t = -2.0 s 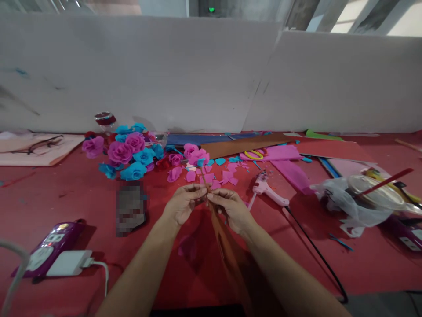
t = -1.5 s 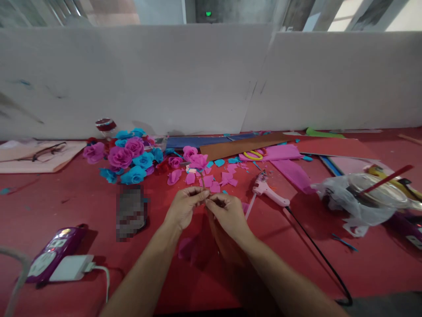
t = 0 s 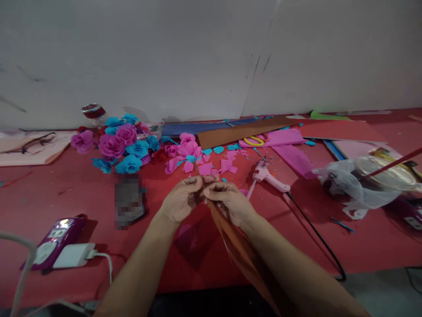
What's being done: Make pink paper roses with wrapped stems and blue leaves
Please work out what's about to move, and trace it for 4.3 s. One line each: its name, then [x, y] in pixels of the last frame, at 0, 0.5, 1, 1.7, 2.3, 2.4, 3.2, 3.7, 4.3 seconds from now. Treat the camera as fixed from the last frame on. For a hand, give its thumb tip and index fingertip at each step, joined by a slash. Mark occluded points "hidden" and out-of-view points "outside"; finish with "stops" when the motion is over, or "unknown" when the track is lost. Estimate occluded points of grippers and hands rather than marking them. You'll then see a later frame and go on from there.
pink paper rose with wire stem: [199, 174] [199, 175] [198, 174] [198, 174] [193, 173] [193, 173] [198, 169] [197, 169] [184, 170]
left hand: [206, 178]/[207, 181] [202, 173]/[204, 178] [204, 176]/[205, 180] [205, 180]/[202, 183] [200, 177]/[198, 179] [200, 177]/[199, 179] [207, 180]/[206, 182] [208, 182]/[207, 184] [200, 179]/[196, 181]
right hand: [202, 193]/[205, 195] [201, 193]/[204, 196] [202, 193]/[203, 195] [202, 191]/[201, 194] [199, 197]/[201, 194] [201, 197]/[202, 196] [205, 190]/[207, 191] [204, 191]/[205, 193] [205, 208]/[206, 194]

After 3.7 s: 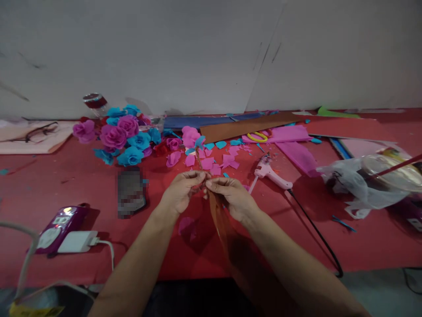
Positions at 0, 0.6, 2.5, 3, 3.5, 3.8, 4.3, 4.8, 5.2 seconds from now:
pink paper rose with wire stem: [199, 163] [186, 163] [178, 157] [178, 158] [175, 159] [175, 161] [181, 164] [174, 161] [173, 160]
brown crepe paper strip: [235, 247] [236, 244] [226, 213] [241, 224] [236, 222] [236, 238] [229, 235] [216, 230] [215, 235]
yellow-handled scissors: [255, 137] [255, 137] [256, 129] [275, 107] [259, 181] [250, 197] [245, 199] [233, 192] [231, 193]
left hand: [210, 176]/[208, 178] [202, 172]/[198, 175] [192, 165]/[189, 170] [190, 165]/[185, 168] [188, 162]/[183, 167] [187, 162]/[183, 168] [192, 164]/[187, 168] [181, 159]/[178, 165] [183, 160]/[181, 163]
right hand: [206, 185]/[206, 186] [206, 201]/[208, 188] [257, 126]/[259, 122] [271, 115]/[268, 105] [269, 192]/[249, 171] [259, 216]/[239, 180] [250, 227]/[240, 183] [235, 211]/[227, 173] [228, 207]/[224, 175]

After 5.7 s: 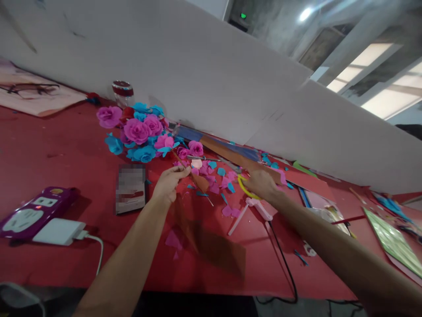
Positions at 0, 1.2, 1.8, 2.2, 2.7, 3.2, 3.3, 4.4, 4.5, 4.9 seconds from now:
pink paper rose with wire stem: [179, 161] [208, 176] [209, 175] [212, 174] [212, 174] [212, 176] stops
yellow-handled scissors: [243, 182] [234, 166] stops
left hand: [194, 169]/[187, 172] [218, 190]/[209, 190] [218, 189]/[211, 189] [216, 193]/[213, 187] [217, 190]/[212, 186] [217, 192]/[214, 186] [216, 193]/[213, 187] [216, 192]/[214, 185] [217, 192]/[216, 184] [219, 194]/[219, 184]
right hand: [239, 177]/[242, 172] [217, 202]/[218, 200] [217, 199]/[215, 199] [220, 198]/[217, 197] [218, 198]/[216, 200] [218, 198]/[215, 200] [217, 199]/[214, 200] [216, 200]/[210, 203] stops

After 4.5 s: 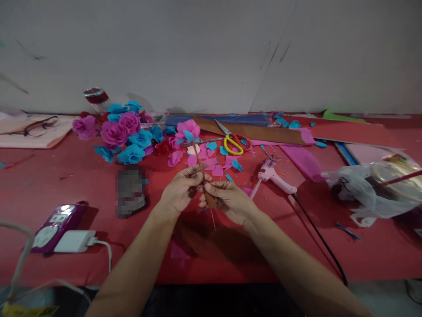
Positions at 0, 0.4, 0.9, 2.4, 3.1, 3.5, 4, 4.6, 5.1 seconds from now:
left hand: [207, 175]/[208, 167] [209, 177]/[210, 165] [207, 176]/[209, 165] [210, 177]/[211, 166] [209, 175]/[206, 172] [210, 174]/[209, 167] [209, 174]/[208, 169] [200, 164]/[204, 167] [203, 168]/[201, 168]

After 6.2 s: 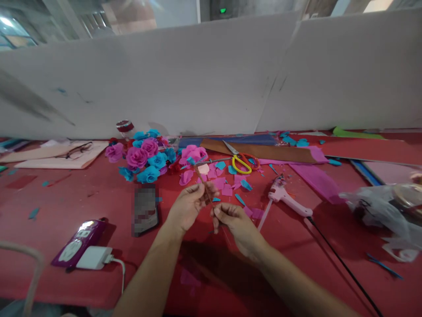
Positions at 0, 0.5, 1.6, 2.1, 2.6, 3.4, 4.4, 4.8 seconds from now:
pink paper rose with wire stem: [200, 179] [198, 182] [193, 186] [205, 184] [208, 197] [191, 178] [199, 178] [199, 179]
left hand: [208, 185]/[210, 185] [205, 187]/[204, 182] [198, 185]/[195, 178] [213, 195]/[211, 195] [210, 199]/[208, 203] [209, 189]/[206, 189] [211, 191]/[211, 194] [210, 191]/[208, 192]
right hand: [212, 208]/[213, 217] [211, 214]/[212, 218] [210, 222]/[210, 226] [221, 197]/[214, 199] [225, 201]/[215, 204] [215, 202]/[216, 201] [216, 205]/[212, 208] [210, 206]/[214, 201]

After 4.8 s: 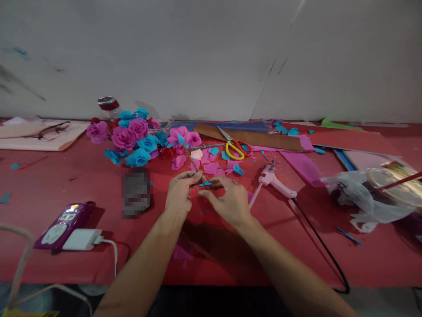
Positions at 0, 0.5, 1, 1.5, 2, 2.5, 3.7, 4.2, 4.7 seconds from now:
pink paper rose with wire stem: [192, 161] [191, 157] [192, 163] [196, 165] [201, 170] [200, 167] [200, 171] [205, 175] [206, 173]
right hand: [203, 188]/[207, 184] [210, 187]/[208, 197] [204, 191]/[207, 199] [204, 190]/[206, 199] [205, 187]/[207, 197] [205, 188]/[205, 188] [204, 188]/[205, 193] [209, 184]/[208, 193] [209, 184]/[208, 192]

